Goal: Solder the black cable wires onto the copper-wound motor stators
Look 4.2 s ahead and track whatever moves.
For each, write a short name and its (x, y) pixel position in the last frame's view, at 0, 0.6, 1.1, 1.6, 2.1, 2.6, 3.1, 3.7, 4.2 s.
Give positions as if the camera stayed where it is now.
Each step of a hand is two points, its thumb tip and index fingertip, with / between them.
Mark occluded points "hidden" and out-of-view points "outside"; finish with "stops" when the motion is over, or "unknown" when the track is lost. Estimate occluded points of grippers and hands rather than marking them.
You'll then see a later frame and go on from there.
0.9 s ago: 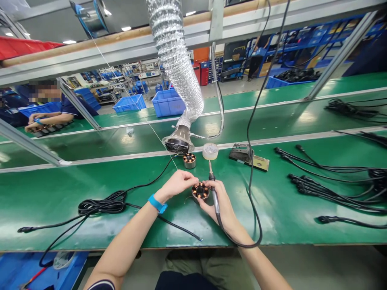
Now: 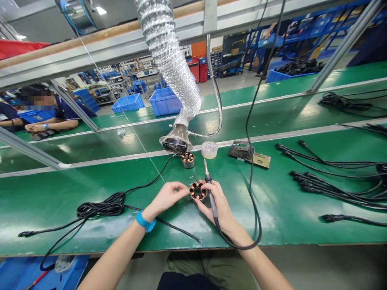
soldering iron: (211, 194) (210, 195) (211, 195) (211, 194) (210, 192) (211, 193) (205, 184) (203, 185) (200, 184)
copper-wound motor stator: (197, 191) (197, 191) (200, 191) (199, 190) (198, 190) (197, 190) (195, 182) (192, 181) (190, 181)
solder wire: (151, 161) (149, 162) (158, 157) (168, 154) (172, 149) (152, 180) (155, 157) stops
left hand: (191, 191)/(189, 193) (184, 194)/(184, 199) (196, 184)/(194, 192) (192, 181)/(192, 184) (189, 179)/(194, 180) (194, 243)/(192, 236) (189, 187)/(191, 187) (187, 185)/(187, 185) (184, 183)/(186, 189)
right hand: (198, 199)/(201, 188) (198, 198)/(201, 188) (199, 198)/(201, 188) (198, 199)/(201, 188) (198, 198)/(201, 188) (198, 197)/(201, 187) (196, 188)/(196, 179) (191, 183)/(194, 177) (189, 183)/(191, 178)

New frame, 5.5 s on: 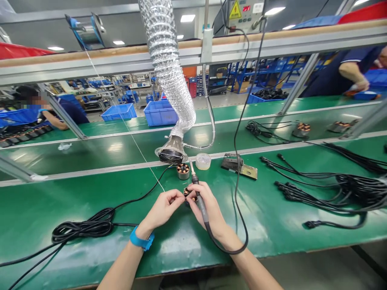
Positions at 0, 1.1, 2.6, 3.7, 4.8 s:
soldering iron: (200, 198) (215, 196) (210, 193) (208, 192) (222, 201)
left hand: (185, 198)/(185, 203) (180, 184)/(180, 188) (182, 185)/(181, 190) (182, 188)/(182, 193) (183, 187)/(183, 193)
right hand: (192, 199)/(188, 190) (203, 190)/(197, 194) (197, 186)/(192, 184) (199, 189)/(195, 183) (208, 194)/(203, 199)

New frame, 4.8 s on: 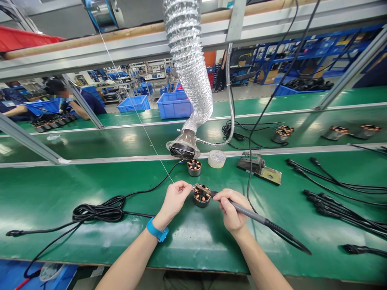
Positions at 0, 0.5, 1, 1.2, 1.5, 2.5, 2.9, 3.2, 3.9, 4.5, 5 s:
soldering iron: (239, 208) (235, 207) (211, 196) (207, 195) (202, 194) (207, 193) (230, 204) (235, 220) (234, 215) (236, 216) (237, 216)
right hand: (222, 197)/(216, 202) (221, 197)/(213, 200) (203, 189)/(198, 181) (199, 189)/(194, 178) (199, 192)/(191, 182) (199, 189)/(196, 180) (219, 193)/(213, 192) (223, 205)/(213, 210) (222, 202)/(213, 207) (225, 202)/(216, 206) (226, 202)/(216, 204)

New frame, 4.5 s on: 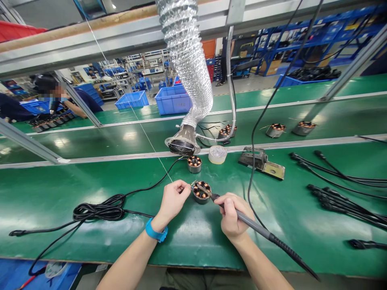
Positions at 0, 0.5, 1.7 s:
right hand: (227, 200)/(217, 204) (227, 199)/(217, 202) (221, 197)/(212, 197)

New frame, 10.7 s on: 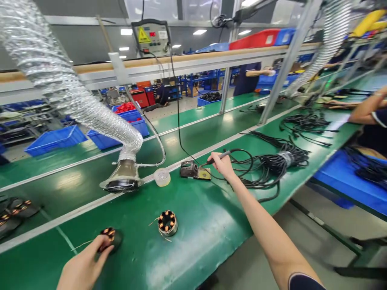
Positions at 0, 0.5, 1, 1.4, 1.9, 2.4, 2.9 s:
soldering iron: (218, 157) (206, 160) (201, 166) stops
copper-wound motor stator: hidden (142, 226) (127, 223) (154, 203) stops
bundle of black cables: (279, 161) (279, 161) (279, 161) (282, 160) (280, 163) (288, 169) (295, 167)
right hand: (211, 153)/(208, 161) (199, 156)/(199, 163) (200, 175)/(197, 175) (264, 157)/(263, 152) (242, 166)/(243, 161) (258, 181)/(258, 185) (263, 185)/(259, 188)

